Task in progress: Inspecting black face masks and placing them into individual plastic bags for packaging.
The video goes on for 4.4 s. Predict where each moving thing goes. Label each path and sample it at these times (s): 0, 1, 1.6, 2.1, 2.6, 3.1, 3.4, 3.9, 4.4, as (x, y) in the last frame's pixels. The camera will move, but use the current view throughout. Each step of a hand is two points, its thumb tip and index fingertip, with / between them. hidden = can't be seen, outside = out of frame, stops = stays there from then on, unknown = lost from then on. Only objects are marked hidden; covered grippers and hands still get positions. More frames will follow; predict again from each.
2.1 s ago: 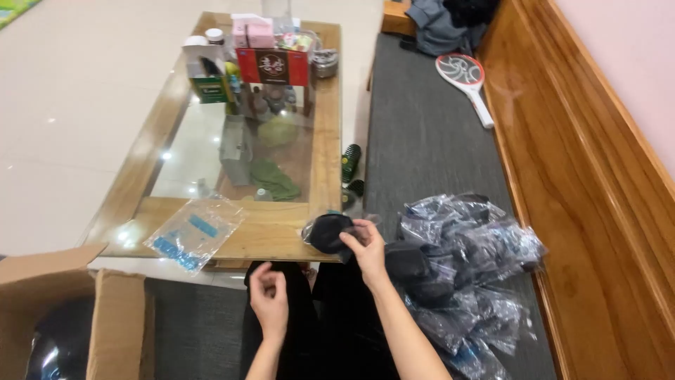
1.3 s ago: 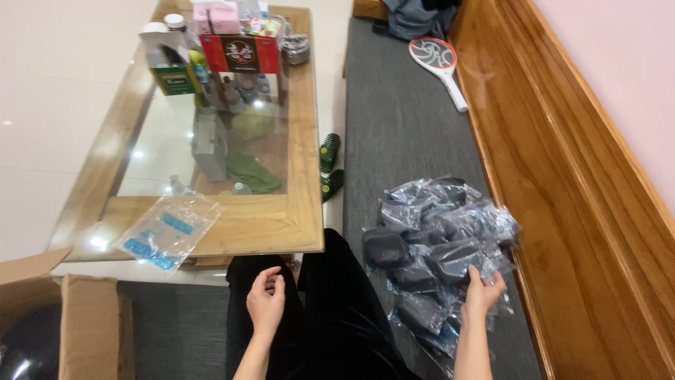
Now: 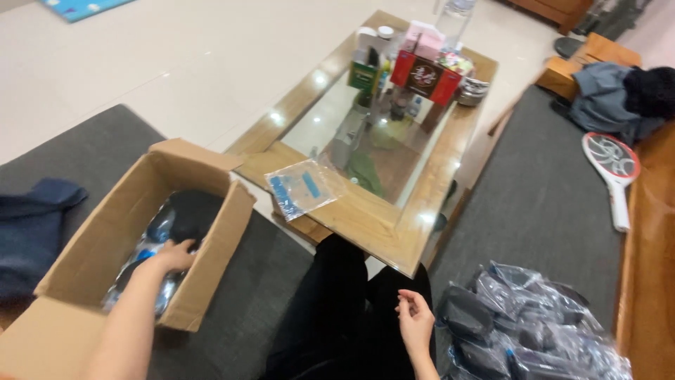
stack of black face masks: (192, 216) (198, 210) (147, 160) (405, 236) (404, 231) (398, 234) (398, 236) (399, 235) (381, 234)
left hand: (206, 250)/(195, 239) (208, 214)/(177, 220) (152, 171)/(127, 170) (383, 244)/(398, 225) (400, 245)/(411, 224) (391, 249)/(404, 221) (389, 250)/(401, 225) (397, 256)/(395, 247) (383, 250)/(376, 242)
right hand: (403, 298)/(399, 293) (403, 297)/(397, 292) (406, 289)/(400, 284) (397, 252)/(416, 216) (398, 247)/(407, 230) (398, 252)/(400, 238) (400, 251)/(402, 238) (407, 249)/(410, 235) (394, 253)/(413, 232)

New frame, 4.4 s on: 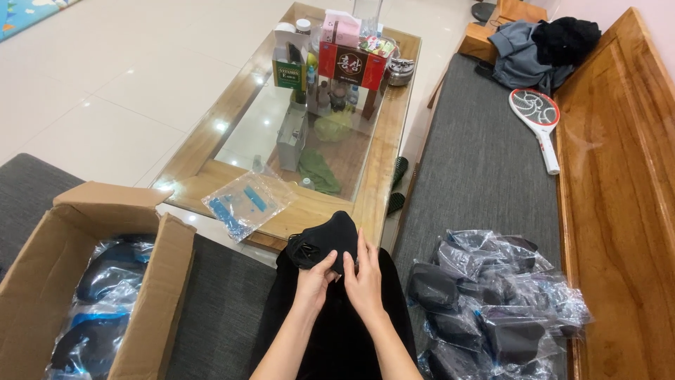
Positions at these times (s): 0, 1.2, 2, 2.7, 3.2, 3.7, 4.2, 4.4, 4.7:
stack of black face masks: (325, 243) (290, 247) (314, 250) (318, 250) (323, 249) (310, 252) (291, 248) (294, 250) (303, 250)
black face mask: hidden hidden hidden hidden hidden (330, 238) (354, 225) (358, 232) (358, 232)
left hand: (337, 253)/(330, 246) (304, 255)/(296, 249) (327, 260)/(318, 252) (333, 262)/(325, 249) (337, 264)/(328, 247) (330, 260)/(325, 251) (305, 257)/(300, 253) (308, 258)/(299, 255) (316, 260)/(306, 253)
right hand: (347, 255)/(361, 229) (371, 241)/(373, 242) (370, 239)/(375, 232) (363, 243)/(358, 239) (347, 250)/(353, 227) (339, 258)/(340, 249) (366, 235)/(367, 237) (371, 238)/(375, 234) (370, 240)/(376, 234)

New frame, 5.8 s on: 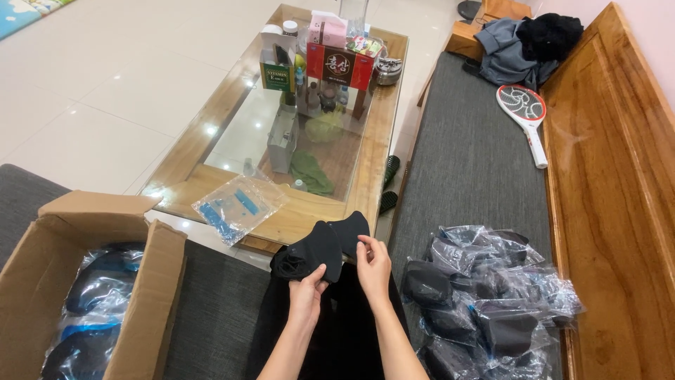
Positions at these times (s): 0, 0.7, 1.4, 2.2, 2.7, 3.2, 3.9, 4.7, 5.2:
stack of black face masks: (309, 254) (312, 255) (319, 257) (316, 257) (313, 258) (313, 257) (304, 257) (284, 254) (301, 254)
black face mask: hidden hidden hidden hidden hidden hidden (324, 244) (348, 235) (349, 234)
left hand: (326, 266)/(317, 256) (327, 267)/(319, 256) (334, 270)/(326, 255) (332, 269)/(325, 255) (329, 268)/(322, 255) (331, 269)/(325, 256) (326, 265)/(322, 258) (301, 262)/(292, 255) (317, 265)/(308, 255)
right hand: (361, 244)/(357, 238) (336, 257)/(343, 234) (344, 247)/(349, 224) (347, 250)/(349, 233) (343, 252)/(344, 244) (345, 252)/(344, 239) (338, 260)/(338, 252) (364, 240)/(366, 240) (360, 242)/(368, 234)

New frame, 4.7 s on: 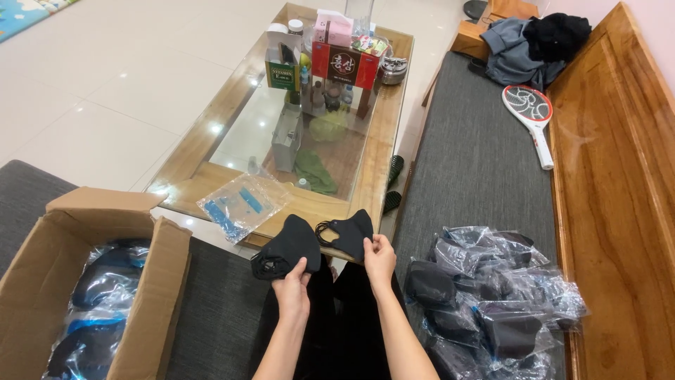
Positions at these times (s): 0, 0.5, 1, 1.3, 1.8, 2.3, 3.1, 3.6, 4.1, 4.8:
stack of black face masks: (288, 251) (305, 251) (312, 251) (320, 251) (319, 253) (307, 252) (288, 251) (297, 251) (305, 251) (314, 253)
black face mask: hidden hidden hidden hidden hidden (327, 239) (350, 233) (350, 232) (352, 231) (361, 226)
left hand: (304, 260)/(295, 253) (321, 263)/(311, 253) (327, 263)/(321, 255) (334, 265)/(327, 254) (335, 265)/(327, 252) (331, 262)/(322, 253) (303, 260)/(287, 252) (314, 261)/(299, 253) (320, 262)/(308, 251) (332, 265)/(322, 251)
right hand: (368, 238)/(369, 238) (364, 240)/(371, 232) (368, 240)/(371, 231) (363, 242)/(357, 236) (347, 249)/(347, 233) (339, 256)/(340, 252) (362, 239)/(365, 238) (359, 241)/(367, 228) (359, 241)/(362, 233) (346, 248)/(346, 234)

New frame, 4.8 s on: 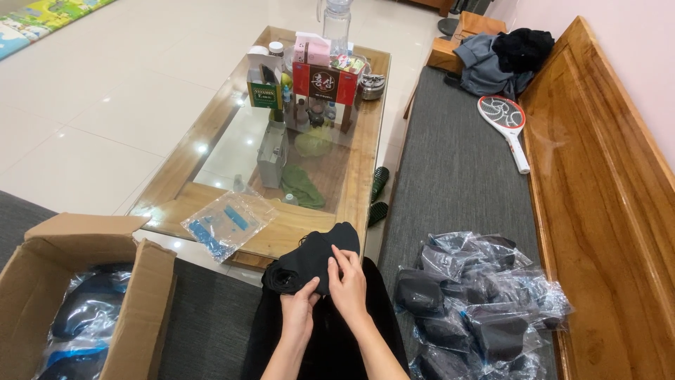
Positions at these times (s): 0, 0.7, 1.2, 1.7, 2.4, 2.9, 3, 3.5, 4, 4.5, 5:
stack of black face masks: (301, 267) (299, 268) (298, 266) (299, 266) (299, 267) (298, 266) (297, 266) (293, 267) (272, 267) (287, 266) (296, 265)
black face mask: hidden hidden hidden hidden hidden hidden hidden (312, 253) (335, 246) stops
left hand: (319, 278)/(309, 264) (317, 277)/(309, 266) (318, 277)/(309, 264) (318, 277)/(310, 267) (320, 278)/(310, 265) (318, 277)/(309, 265) (316, 277)/(308, 264) (314, 276)/(305, 264) (288, 275)/(272, 270) (303, 277)/(289, 267) (311, 277)/(300, 265)
right hand: (332, 260)/(331, 246) (322, 266)/(326, 263) (323, 266)/(330, 245) (327, 265)/(330, 248) (331, 264)/(333, 259) (327, 266)/(332, 259) (323, 267)/(328, 258) (331, 260)/(333, 258) (351, 250)/(352, 256) (350, 254)/(356, 248) (349, 254)/(352, 249)

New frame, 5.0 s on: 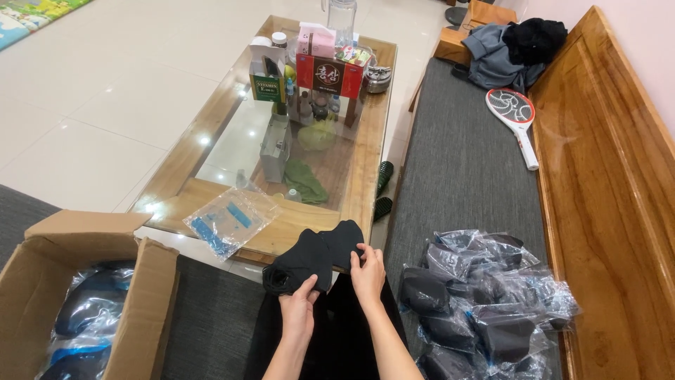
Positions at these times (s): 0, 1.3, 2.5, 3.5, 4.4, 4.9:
stack of black face masks: (301, 264) (302, 266) (299, 269) (286, 268) (297, 268) (298, 267)
black face mask: hidden hidden (315, 255) (341, 243) stops
left hand: (316, 276)/(305, 264) (324, 276)/(312, 264) (325, 278)/(311, 263) (304, 275)/(280, 267) (315, 276)/(294, 264) (314, 273)/(294, 262)
right hand: (354, 252)/(357, 247) (329, 266)/(336, 245) (337, 264)/(338, 261) (356, 248)/(358, 250) (347, 256)/(355, 244) (349, 255)/(355, 244)

